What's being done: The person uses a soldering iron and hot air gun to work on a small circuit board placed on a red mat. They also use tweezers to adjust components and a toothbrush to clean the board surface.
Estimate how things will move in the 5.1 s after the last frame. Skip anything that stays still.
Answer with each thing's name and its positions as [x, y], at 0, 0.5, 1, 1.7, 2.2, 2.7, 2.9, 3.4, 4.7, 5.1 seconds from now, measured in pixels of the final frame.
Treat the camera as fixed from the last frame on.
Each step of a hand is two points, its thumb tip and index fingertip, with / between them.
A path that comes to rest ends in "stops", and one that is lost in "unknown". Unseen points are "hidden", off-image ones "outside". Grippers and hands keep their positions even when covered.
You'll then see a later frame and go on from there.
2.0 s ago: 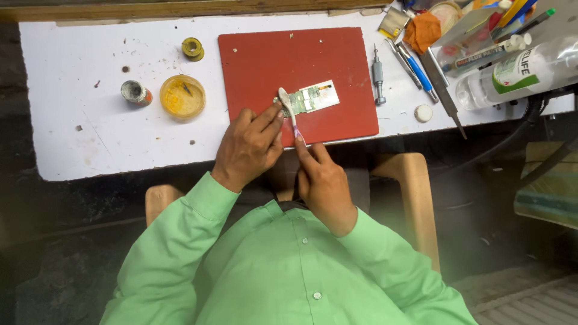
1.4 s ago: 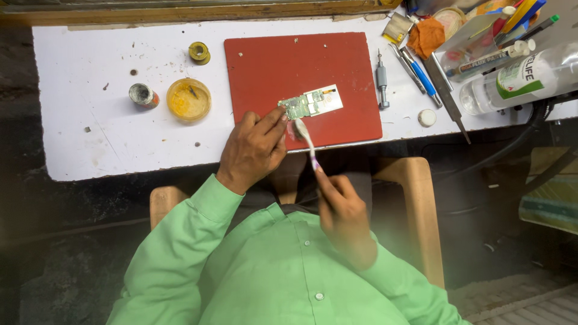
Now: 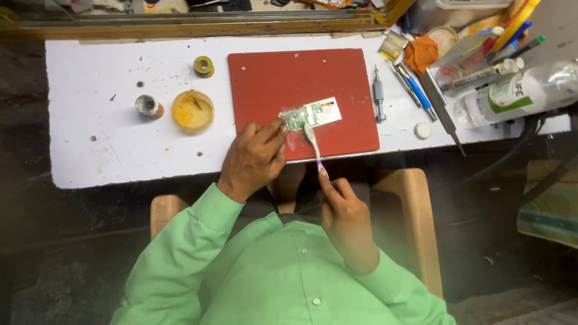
purple and white toothbrush: [319, 161] [411, 117] [393, 92] stops
small green circuit board with white screen: [310, 115] [309, 115] [305, 115] [301, 115] [297, 114] [298, 114] [299, 114] [300, 114] [308, 113] [308, 114]
black hot air gun: hidden hidden hidden outside outside hidden hidden hidden [392, 175] [386, 171]
left hand: [280, 146]/[284, 128] [279, 144]/[284, 127] [273, 145]/[275, 123] [266, 140]/[264, 118] [262, 139]/[259, 116] [261, 139]/[259, 116] [262, 139]/[260, 116] [263, 139]/[260, 113] [282, 132]/[276, 111] [273, 134]/[274, 111]
right hand: [324, 190]/[318, 159] [408, 146]/[413, 135] [474, 110]/[483, 93] outside/[574, 119] outside outside outside outside [381, 188]/[390, 161] [379, 186]/[389, 157]

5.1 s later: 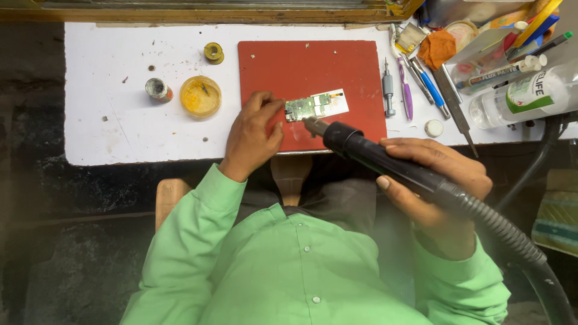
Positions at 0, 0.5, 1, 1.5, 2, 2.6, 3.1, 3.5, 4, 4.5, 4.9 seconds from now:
black hot air gun: [390, 166] [423, 152] [416, 154] [389, 132] [375, 128] [375, 133] [378, 133] [375, 129] [371, 130] [372, 127] [373, 124]
left hand: [280, 125]/[282, 102] [268, 124]/[278, 102] [265, 125]/[277, 104] [255, 119]/[268, 109] stops
right hand: [382, 181]/[394, 152] [572, 242]/[474, 185] outside/[496, 188] [542, 194]/[447, 157] [528, 194]/[426, 148] [529, 192]/[427, 152] [535, 195]/[430, 152] [530, 188]/[425, 147] [527, 189]/[422, 147] [524, 190]/[420, 146] [522, 187]/[421, 143]

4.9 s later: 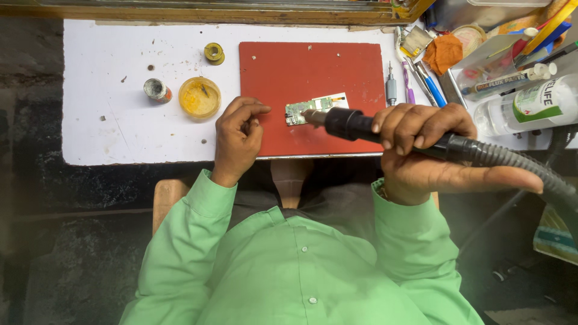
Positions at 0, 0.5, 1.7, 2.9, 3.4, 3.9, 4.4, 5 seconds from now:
black hot air gun: [375, 130] [376, 129] [400, 132] [397, 135] [384, 129] [377, 130] [369, 133] [370, 137]
right hand: [527, 200]/[424, 151] [529, 202]/[423, 151] [550, 213]/[447, 153] [551, 217]/[441, 156] [533, 202]/[427, 149] [525, 201]/[421, 150] [521, 194]/[415, 149] [522, 200]/[414, 154]

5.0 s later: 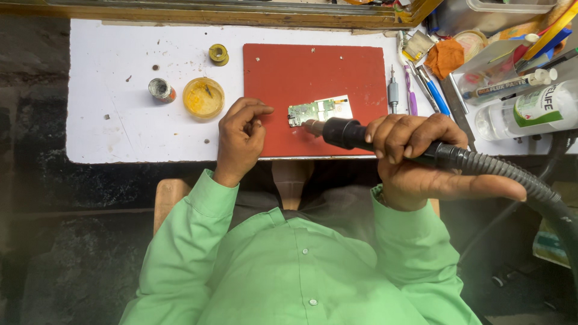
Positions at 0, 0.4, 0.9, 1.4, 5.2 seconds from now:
black hot air gun: [372, 140] [370, 146] [410, 163] hidden hidden
left hand: [256, 124]/[270, 112] [256, 123]/[270, 112] [253, 123]/[267, 112] [239, 118]/[251, 108] [305, 129]/[293, 92]
right hand: [523, 205]/[416, 157] [523, 213]/[413, 164] [570, 255]/[468, 200] outside outside

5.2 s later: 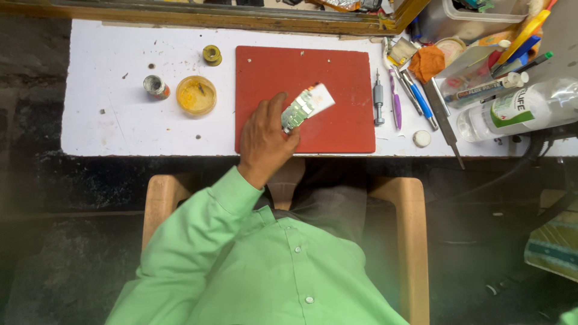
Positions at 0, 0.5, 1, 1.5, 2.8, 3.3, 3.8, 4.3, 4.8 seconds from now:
purple and white toothbrush: [396, 99] [396, 99] [396, 99] [396, 99] [396, 99] [396, 99] [383, 100] stops
left hand: [296, 129]/[284, 93] [281, 122]/[280, 113] [293, 125]/[294, 107] [287, 130]/[287, 115] [194, 125]/[184, 128] [261, 173]/[252, 173] [281, 183]/[274, 182] [278, 182]/[272, 178] [274, 180]/[270, 176]
right hand: outside/[576, 319] [408, 151]/[409, 138] [324, 118]/[318, 101] [379, 119]/[386, 107] [399, 146]/[404, 142] [397, 148]/[403, 140] [383, 124]/[381, 114] [405, 110]/[415, 100] [418, 109]/[422, 100]

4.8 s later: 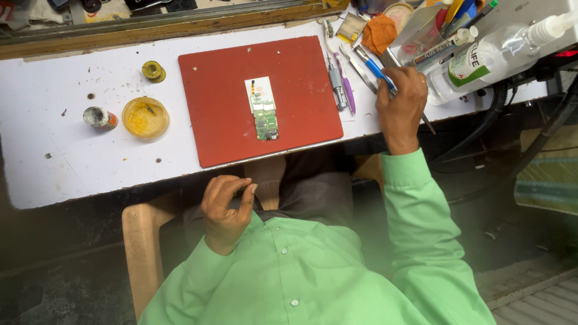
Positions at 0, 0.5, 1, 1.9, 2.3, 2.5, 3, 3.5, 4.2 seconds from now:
metal tweezers: [359, 70] [359, 70] [359, 70] [347, 74] [364, 87] [303, 148] [276, 179] [276, 194] [274, 106]
blue-handled craft knife: [376, 70] [362, 78] stops
small white round cap: [386, 105] [386, 105] [363, 130] [381, 119] [389, 114] [394, 111] stops
left hand: [253, 184]/[247, 182] [245, 183]/[239, 180] [245, 178]/[237, 175] [241, 179]/[234, 176] [253, 179]/[246, 173] [271, 180]/[264, 155] [265, 175]/[270, 176] [274, 188]/[269, 183] [277, 150]/[271, 131]
right hand: [382, 81]/[384, 71] [422, 76]/[427, 61] [359, 130]/[359, 120] [358, 94]/[361, 92] [374, 97]/[380, 96] [342, 163]/[345, 160] [316, 189]/[321, 183] [295, 196]/[284, 197] [298, 115]/[296, 108]

